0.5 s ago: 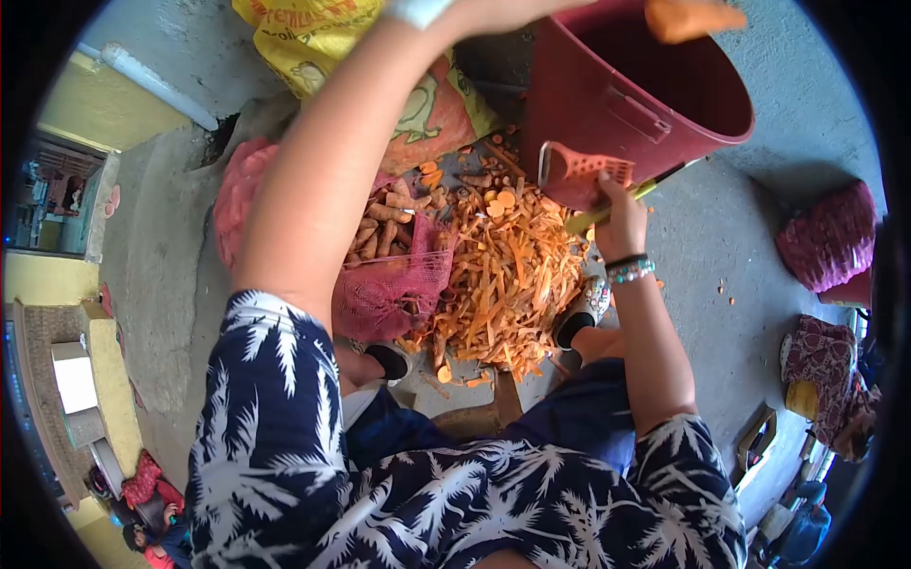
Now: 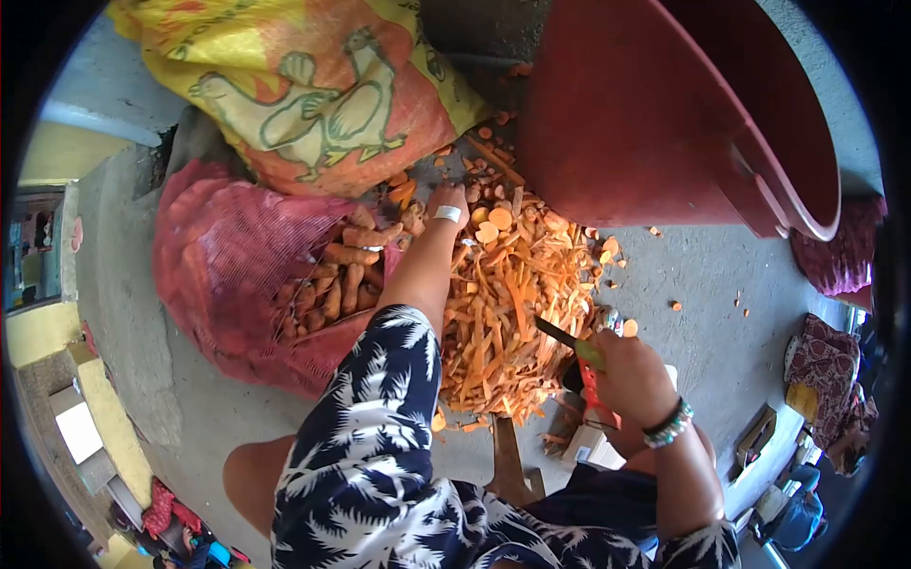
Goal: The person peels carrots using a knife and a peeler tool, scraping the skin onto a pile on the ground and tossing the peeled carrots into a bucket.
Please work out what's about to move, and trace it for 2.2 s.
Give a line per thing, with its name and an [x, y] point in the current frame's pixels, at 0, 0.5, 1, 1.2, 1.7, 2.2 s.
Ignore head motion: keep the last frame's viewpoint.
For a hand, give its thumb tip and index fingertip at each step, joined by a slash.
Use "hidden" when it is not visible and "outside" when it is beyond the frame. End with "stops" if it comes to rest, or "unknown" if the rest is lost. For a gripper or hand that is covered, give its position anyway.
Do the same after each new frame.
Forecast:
green-handled knife: [575, 344] [578, 324] [466, 485] [470, 499] [445, 424] [488, 342]
red-orange peeler: [596, 394] [585, 372] [490, 513] [495, 526] [481, 469] [490, 391]
unpeeled carrot: hidden [467, 235] [401, 522] [407, 544] [395, 474] [357, 459]
left hand: [458, 205]/[457, 190] [478, 210]/[481, 216] [449, 565]/[420, 475] outside/[435, 515] [425, 484]/[410, 479] [396, 480]/[371, 444]
right hand: [598, 366]/[604, 355] [599, 351]/[609, 335] [510, 498]/[507, 484] [507, 510]/[506, 499] [479, 449]/[480, 429] [499, 369]/[500, 349]

